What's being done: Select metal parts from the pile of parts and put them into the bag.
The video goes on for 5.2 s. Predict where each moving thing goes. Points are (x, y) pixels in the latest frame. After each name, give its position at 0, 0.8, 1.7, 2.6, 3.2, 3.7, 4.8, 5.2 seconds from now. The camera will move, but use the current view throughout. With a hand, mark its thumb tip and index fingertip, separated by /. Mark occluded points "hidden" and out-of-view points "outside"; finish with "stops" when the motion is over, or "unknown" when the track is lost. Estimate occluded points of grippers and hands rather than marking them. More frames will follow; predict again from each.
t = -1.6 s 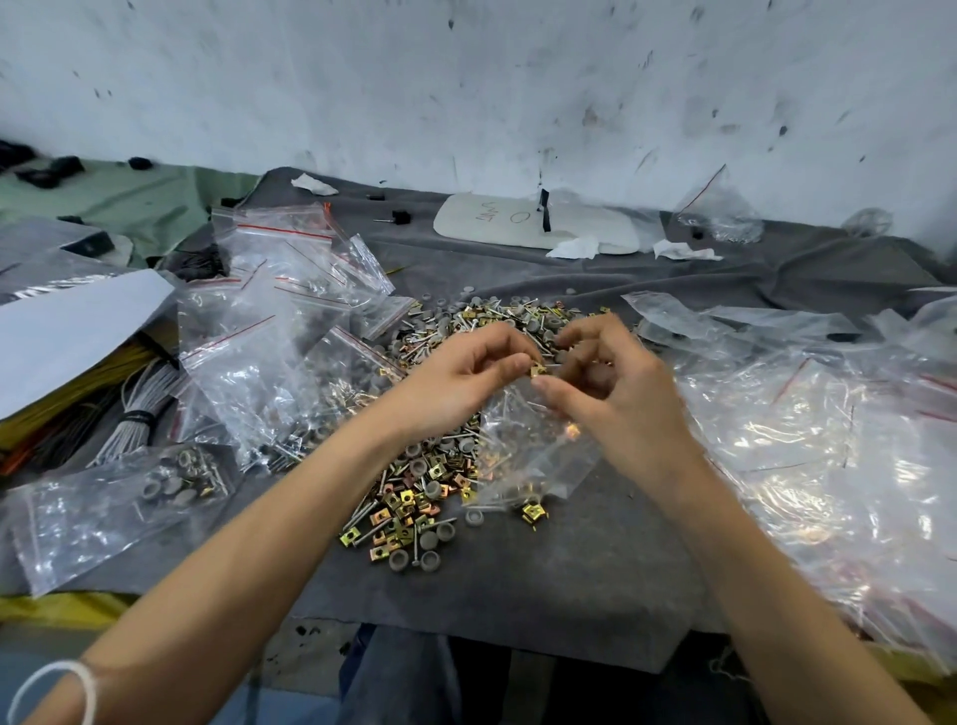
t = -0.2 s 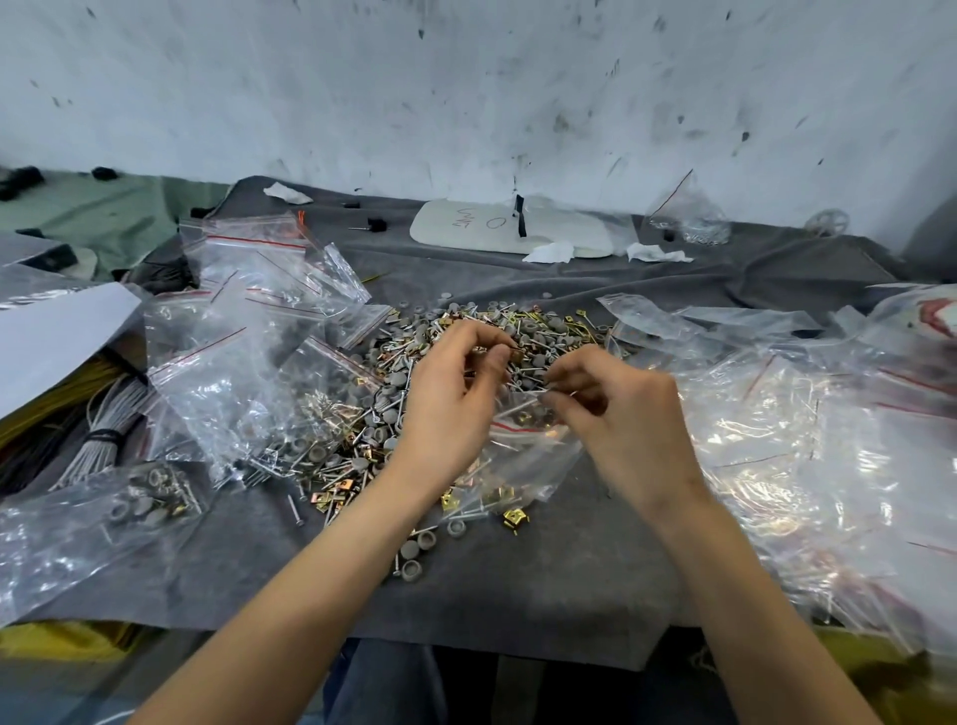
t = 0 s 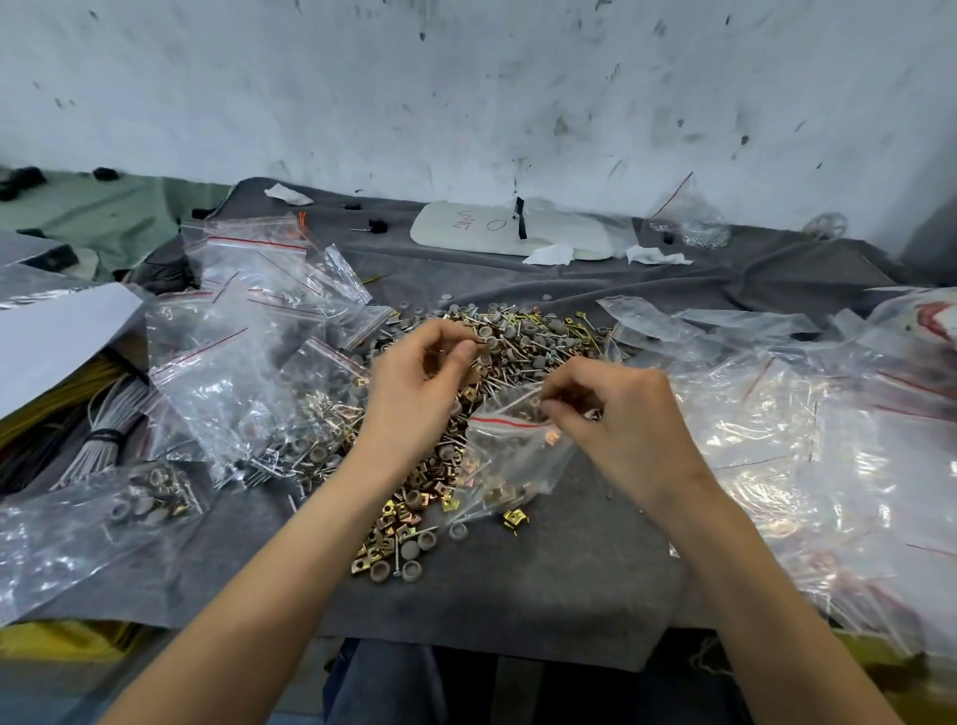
clear zip bag with grey caps and screws: (511, 453) (486, 425) (458, 397) (457, 433) (461, 420) (471, 428) (459, 424) (472, 427)
round grey cap: (458, 529) (458, 529) (458, 529) (458, 529) (452, 527) (520, 314) hidden hidden
round grey cap: (428, 540) (428, 540) (428, 540) (428, 540) (428, 540) (428, 540) (489, 429) (534, 335)
left hand: (470, 343)/(484, 341) (497, 378)/(502, 351) (454, 367)/(441, 367) (462, 388)/(456, 387) (455, 383)/(447, 385) (466, 390)/(463, 391) (460, 371)/(457, 368) (463, 366)/(462, 364)
right hand: (543, 404)/(538, 394) (531, 353)/(527, 345) (497, 444)/(505, 425) (475, 362)/(476, 346) (446, 523)/(448, 512) (529, 305)/(528, 290) (485, 429)/(484, 418) (538, 328)/(537, 336)

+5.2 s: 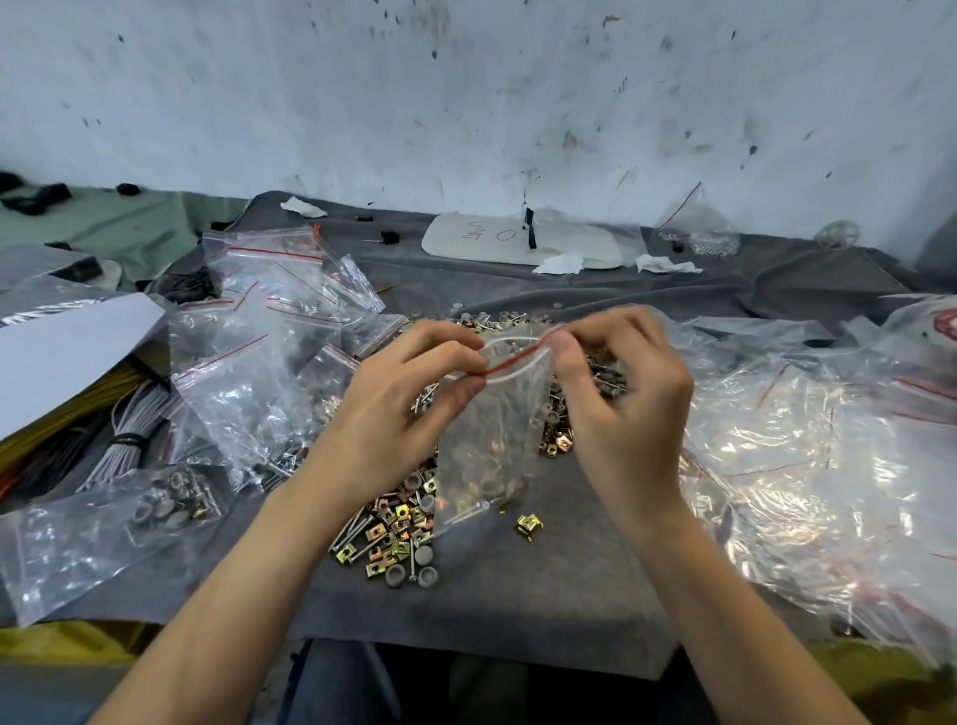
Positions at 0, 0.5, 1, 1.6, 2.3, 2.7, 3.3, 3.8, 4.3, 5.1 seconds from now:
clear zip bag with grey caps and screws: (489, 429) (468, 416) (479, 430) (468, 423) (479, 425) (482, 435) (465, 424) (480, 428) (489, 439) (531, 455)
round grey cap: (428, 576) (429, 578) (542, 337) hidden hidden hidden hidden hidden hidden hidden
round grey cap: (423, 555) (423, 555) (423, 555) (423, 555) (438, 537) (521, 335) hidden hidden hidden hidden
left hand: (480, 369)/(478, 367) (460, 361)/(459, 360) (482, 377)/(481, 376) (460, 367)/(462, 367) (470, 375)/(472, 374) (482, 389)/(480, 389) (456, 372)/(457, 375) (470, 375)/(474, 379) (474, 371)/(476, 376) (483, 406)/(477, 310)
right hand: (555, 332)/(553, 339) (423, 571)/(426, 554) (536, 338)/(539, 330) (529, 408)/(525, 402) (448, 536)/(434, 516) (530, 336)/(531, 325) (516, 453)/(512, 442) (545, 301)/(540, 287) (558, 382)/(556, 348) (591, 410)/(593, 356)

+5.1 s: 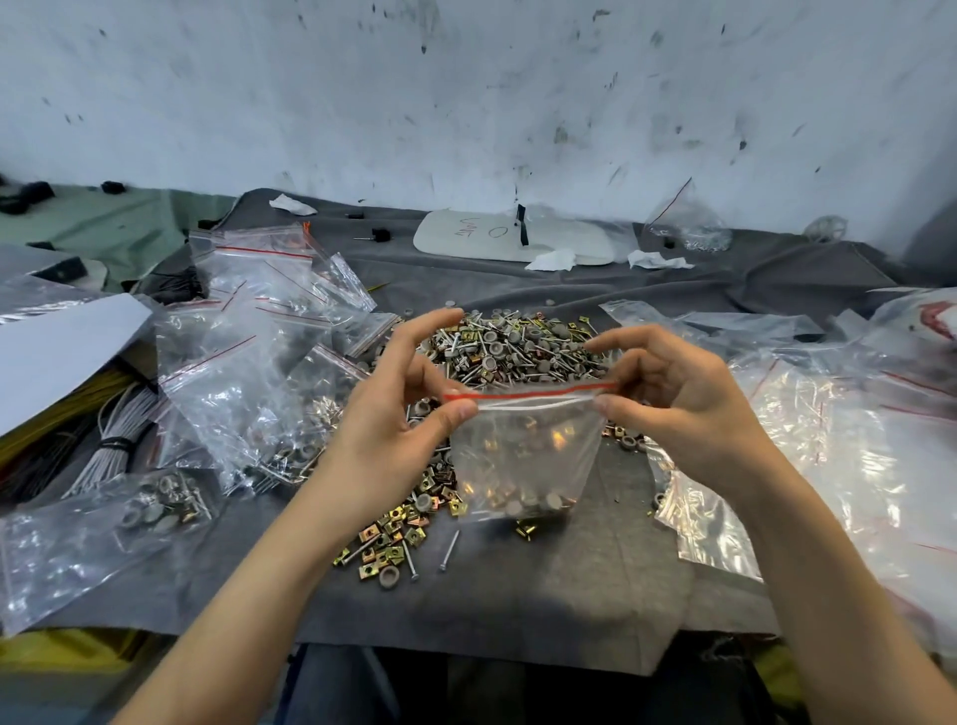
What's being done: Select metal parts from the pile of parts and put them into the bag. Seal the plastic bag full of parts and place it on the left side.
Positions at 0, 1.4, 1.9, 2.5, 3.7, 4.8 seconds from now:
clear zip bag with grey caps and screws: (523, 454) (538, 475) (534, 480) (529, 482) (538, 473) (271, 400)
left hand: (475, 406)/(467, 309) (522, 410)/(515, 416) (535, 417)/(514, 428) (533, 418)/(511, 437) (533, 405)/(475, 441) (337, 290)/(268, 212)
right hand: (582, 408)/(584, 354) (531, 428)/(537, 412) (534, 434)/(544, 423) (548, 433)/(556, 428) (589, 387)/(592, 427) (647, 446)/(650, 438)

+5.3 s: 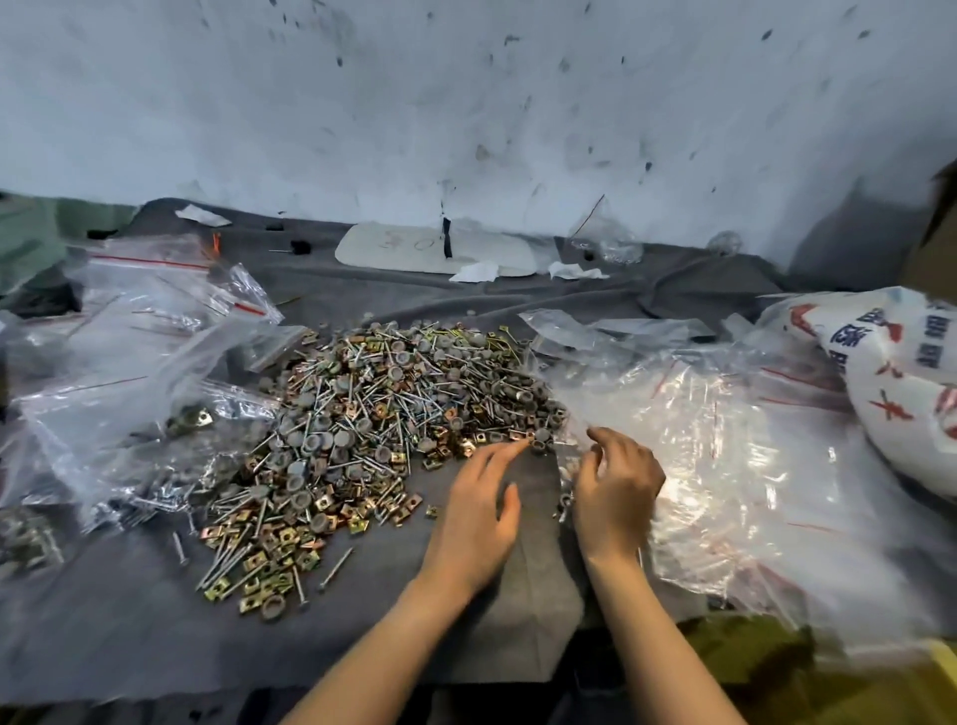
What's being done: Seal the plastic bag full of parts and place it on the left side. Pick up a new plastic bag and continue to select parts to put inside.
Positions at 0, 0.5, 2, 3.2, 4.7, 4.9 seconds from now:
clear zip bag with red strip: hidden (563, 433) (515, 459) (505, 485) (485, 476) (483, 474)
left hand: (510, 487)/(526, 438) (494, 478)/(513, 472) (486, 461)/(482, 480) (481, 469)/(488, 470) (425, 458)/(437, 448) (421, 453)/(438, 446)
right hand: (593, 452)/(590, 435) (584, 440)/(607, 408) (488, 469)/(504, 450) (548, 470)/(543, 450) (418, 403)/(422, 397) (414, 397)/(422, 396)

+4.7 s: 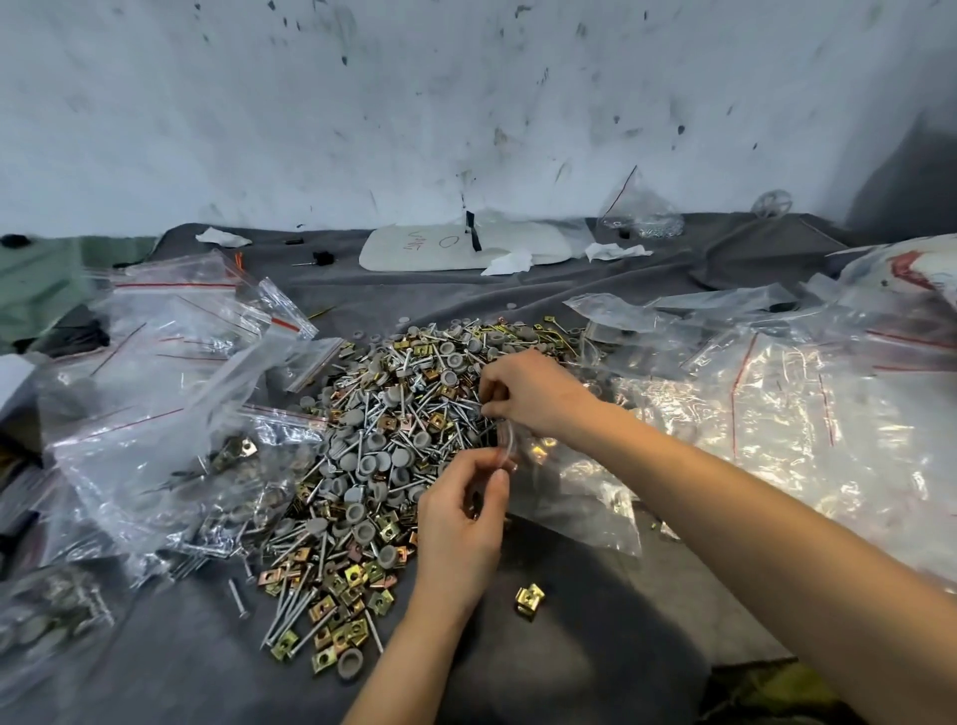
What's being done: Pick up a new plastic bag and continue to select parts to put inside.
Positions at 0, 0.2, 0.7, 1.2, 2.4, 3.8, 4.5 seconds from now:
clear zip bag with red strip: (568, 486) (565, 484) (568, 462) (542, 476) (503, 431) (511, 432) (510, 445)
left hand: (501, 472)/(514, 460) (499, 468)/(514, 457) (518, 472)/(538, 475) (486, 461)/(503, 447) (442, 460)/(454, 445) (460, 459)/(470, 444) (467, 460)/(479, 427)
right hand: (478, 409)/(480, 402) (472, 402)/(480, 400) (512, 394)/(498, 396) (522, 400)/(509, 413) (558, 386)/(556, 378) (555, 433)/(548, 422) (452, 404)/(437, 391)

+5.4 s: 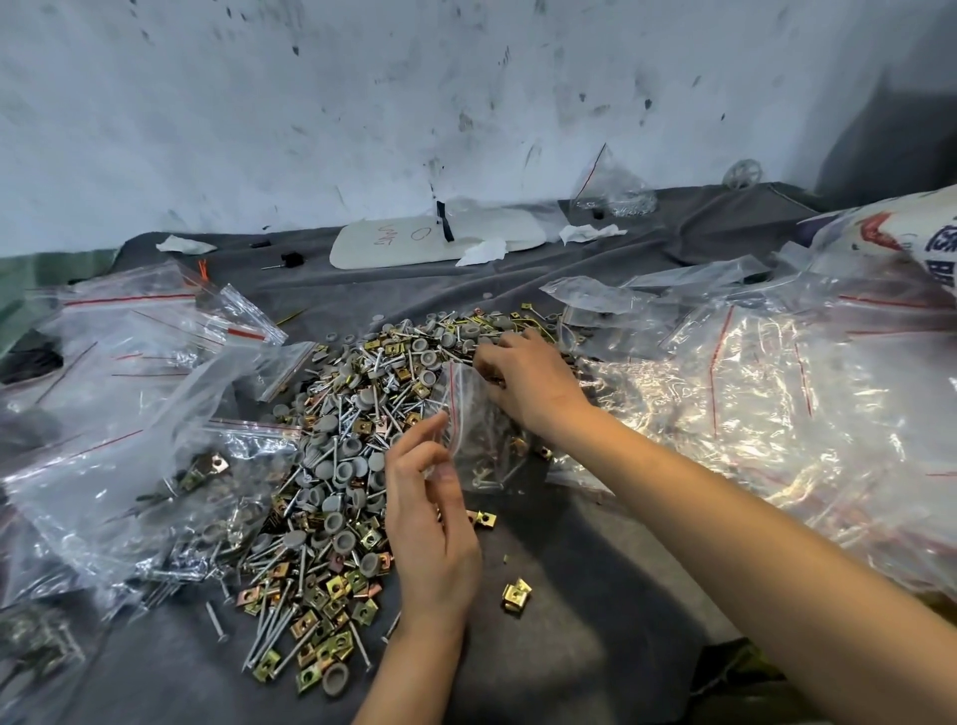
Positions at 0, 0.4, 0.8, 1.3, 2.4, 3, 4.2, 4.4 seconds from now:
long silver screw: hidden hidden hidden (482, 375) (437, 357) hidden hidden hidden
long silver screw: hidden hidden hidden hidden hidden hidden (491, 358) (429, 314)
right hand: (479, 381)/(477, 369) (469, 389)/(469, 362) (472, 382)/(466, 363) (481, 392)/(472, 377) (433, 330)/(437, 329) (479, 328)/(483, 328) (487, 360)/(498, 359) (426, 329)/(417, 292)

